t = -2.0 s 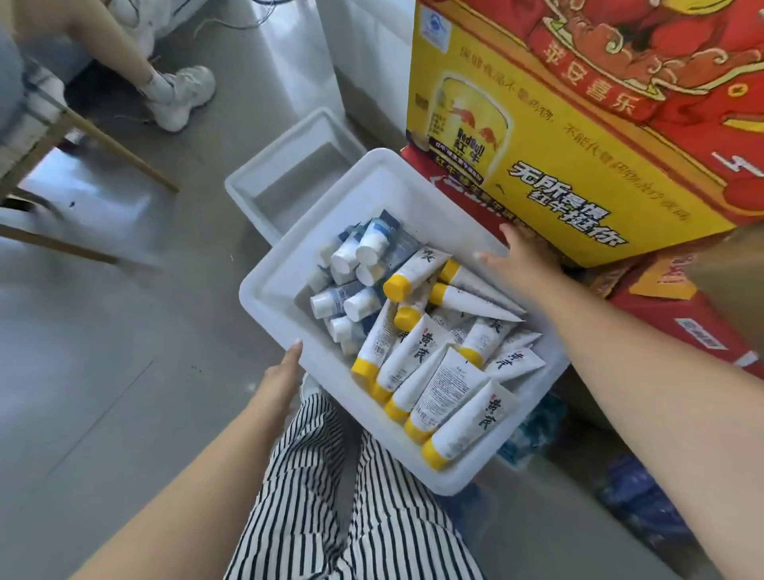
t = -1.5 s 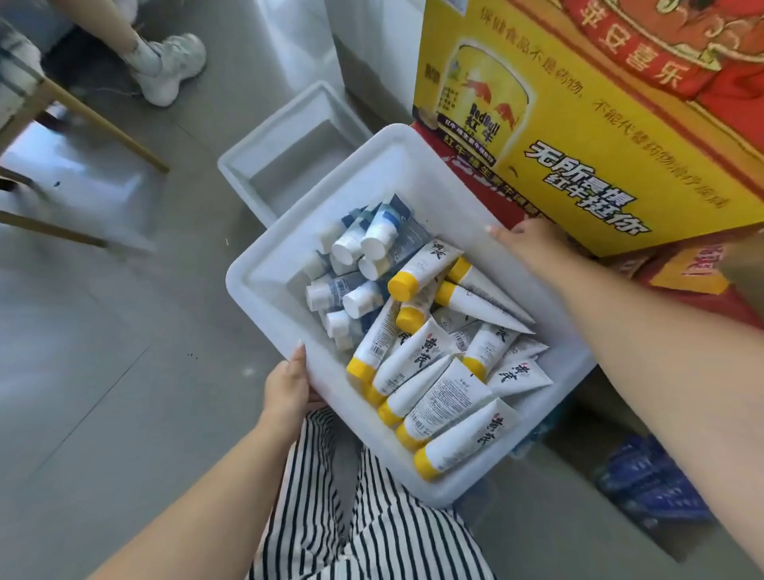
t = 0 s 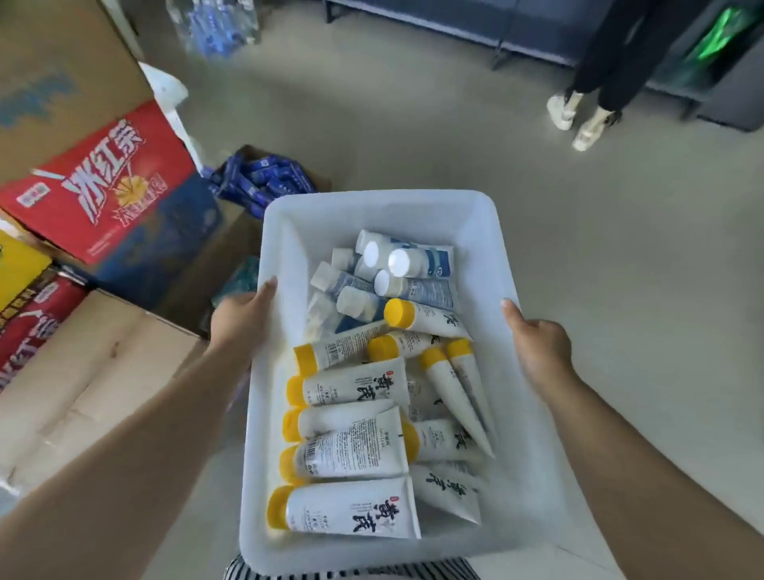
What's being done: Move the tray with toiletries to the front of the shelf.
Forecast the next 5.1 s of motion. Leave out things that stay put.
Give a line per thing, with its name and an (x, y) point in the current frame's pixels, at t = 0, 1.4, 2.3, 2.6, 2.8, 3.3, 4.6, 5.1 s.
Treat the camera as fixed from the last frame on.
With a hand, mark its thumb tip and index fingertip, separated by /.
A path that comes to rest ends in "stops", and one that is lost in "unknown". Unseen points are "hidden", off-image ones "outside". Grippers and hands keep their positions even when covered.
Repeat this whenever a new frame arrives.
white plastic tray: (400, 377) outside outside outside outside outside outside outside
left hand: (271, 272)/(275, 311) (734, 71)/(716, 86) outside outside outside outside outside outside
right hand: (504, 301)/(533, 341) outside outside outside outside outside outside outside

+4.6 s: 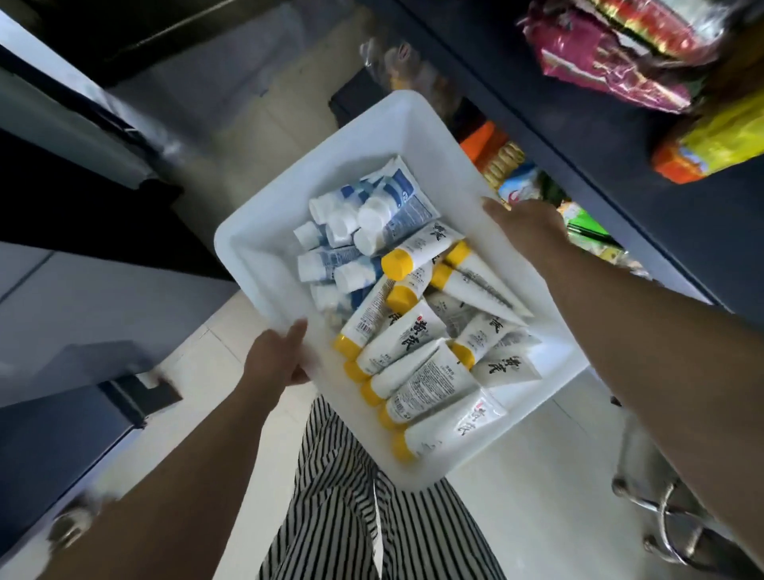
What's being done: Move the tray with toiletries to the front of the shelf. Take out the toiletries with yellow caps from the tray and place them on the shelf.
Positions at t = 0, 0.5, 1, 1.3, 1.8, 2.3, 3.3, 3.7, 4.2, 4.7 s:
white plastic tray: (403, 293) (410, 289) (489, 329) (498, 334) (516, 348) (493, 343) (514, 355) stops
white tube with yellow cap: (420, 250) (420, 250) (420, 250) (420, 250) (420, 250) (420, 250) (516, 300) (495, 299) (481, 354) (430, 314)
white tube with yellow cap: (395, 340) (395, 340) (395, 340) (395, 340) (395, 340) (395, 340) (395, 340) (395, 340) (395, 340) (506, 371)
left hand: (304, 316)/(306, 345) (313, 323)/(318, 342) (406, 390)/(409, 413) (407, 396)/(403, 424) (431, 242)/(387, 233) (389, 219)/(375, 217) (527, 295)/(506, 288) (505, 309)/(482, 283) (471, 370)/(486, 371) (423, 352)/(440, 321)
right hand: (483, 192)/(507, 229) (481, 195)/(506, 232) (570, 247)/(596, 278) (571, 282)/(606, 268) (637, 460)/(630, 480) (645, 440)/(625, 452) (529, 386)/(518, 402) (516, 409)/(508, 419) (517, 400)/(505, 394) (498, 369)/(505, 359)

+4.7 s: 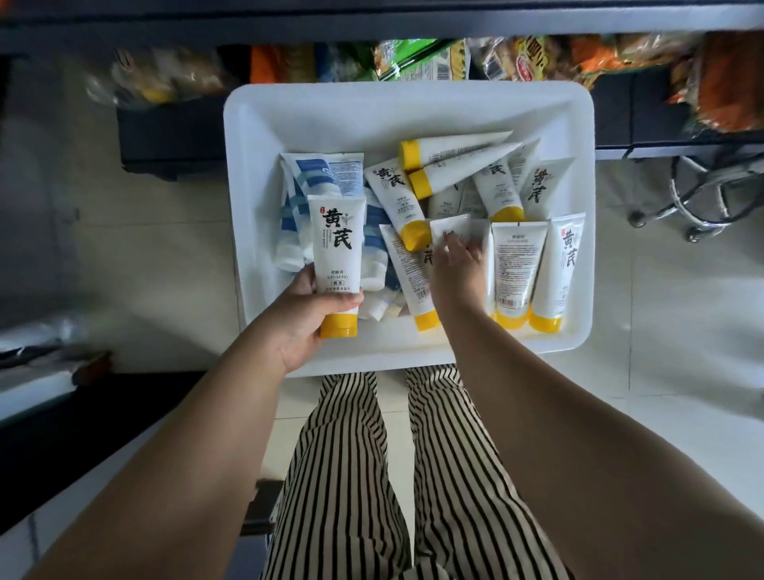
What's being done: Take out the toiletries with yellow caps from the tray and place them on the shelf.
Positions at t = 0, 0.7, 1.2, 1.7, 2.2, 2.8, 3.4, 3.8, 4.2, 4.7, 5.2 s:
white tube with yellow cap: (338, 263) (301, 268) (306, 219) hidden hidden hidden hidden hidden hidden hidden hidden
white tube with yellow cap: (450, 239) (449, 278) (661, 213) hidden hidden hidden hidden hidden hidden hidden hidden
left hand: (362, 298)/(354, 260) (313, 267)/(318, 259) (289, 171)/(312, 166) unknown
right hand: (441, 245)/(443, 229) (444, 255)/(456, 255) (656, 135)/(672, 130) unknown

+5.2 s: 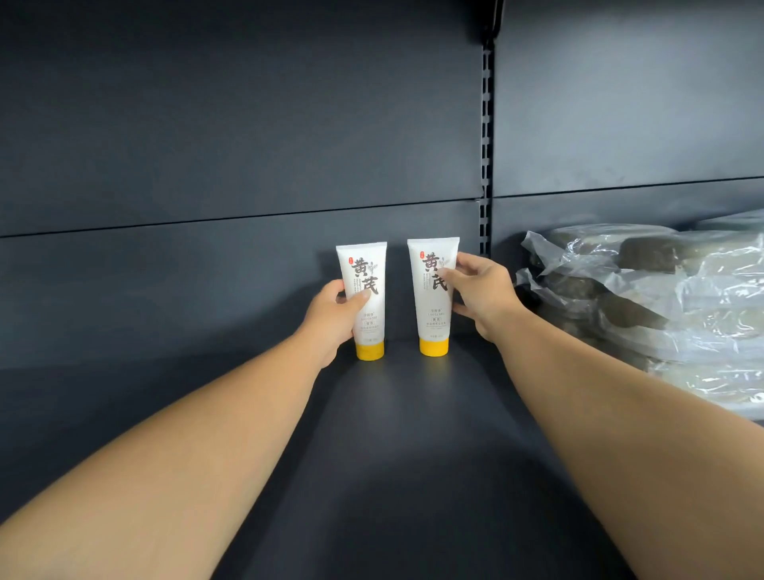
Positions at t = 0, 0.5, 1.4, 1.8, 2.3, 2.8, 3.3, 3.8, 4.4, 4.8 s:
left hand: (366, 290)/(362, 281) (365, 301)/(355, 304) unknown
right hand: (442, 272)/(434, 258) (448, 279)/(452, 271) unknown

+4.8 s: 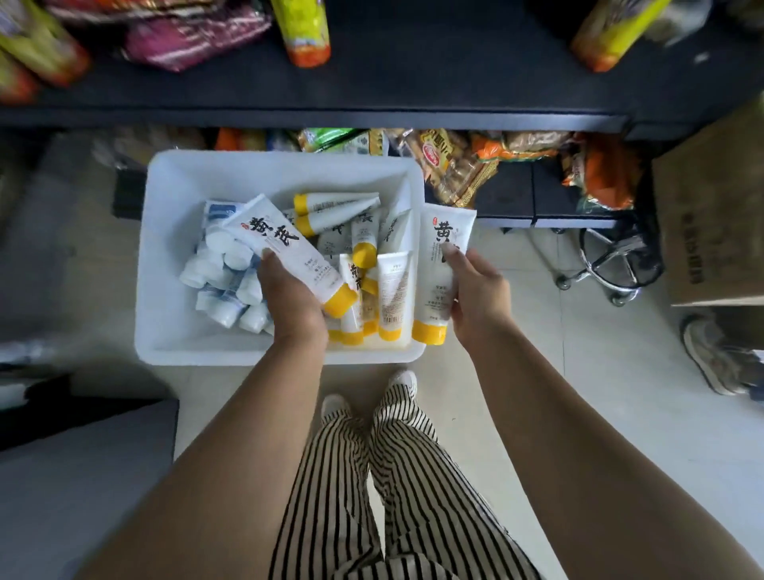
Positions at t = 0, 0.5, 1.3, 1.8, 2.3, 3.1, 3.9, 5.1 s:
white tube with yellow cap: (290, 254) (103, 50) hidden hidden hidden hidden hidden hidden
white tube with yellow cap: (439, 274) (527, 91) hidden hidden hidden hidden hidden hidden
left hand: (266, 248)/(279, 235) outside unknown
right hand: (440, 248)/(434, 249) outside unknown

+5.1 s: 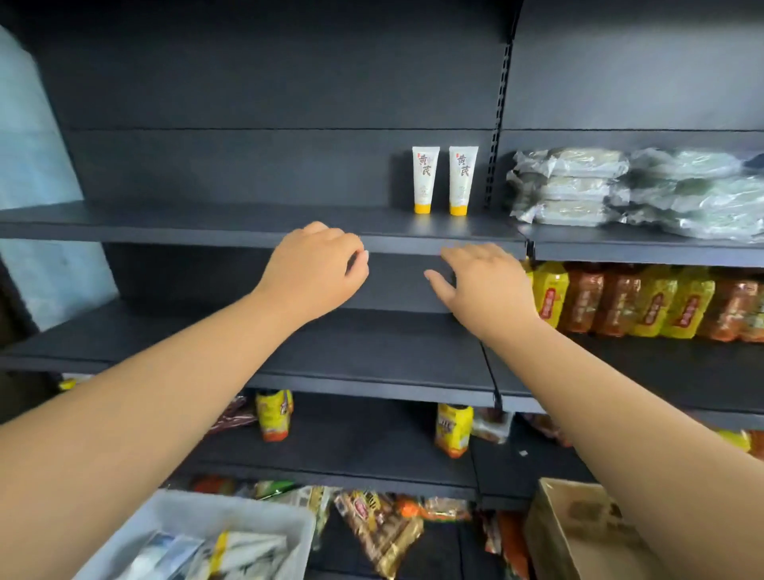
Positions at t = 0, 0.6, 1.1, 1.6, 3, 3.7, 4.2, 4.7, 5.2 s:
white tube with yellow cap: hidden outside outside outside outside (139, 520) (85, 411) (121, 352) (334, 288)
white tube with yellow cap: hidden outside outside outside outside (218, 537) (167, 431) (222, 370) (446, 313)
left hand: (365, 242)/(351, 261) (93, 550)/(86, 572) outside outside outside (149, 499)/(156, 513) (102, 381)/(121, 383) (145, 316)/(151, 316) (335, 250)/(344, 234)
right hand: (428, 263)/(440, 247) (202, 529)/(228, 496) outside outside outside (220, 515)/(212, 516) (166, 414)/(162, 402) (225, 341)/(217, 327) (460, 290)/(431, 264)

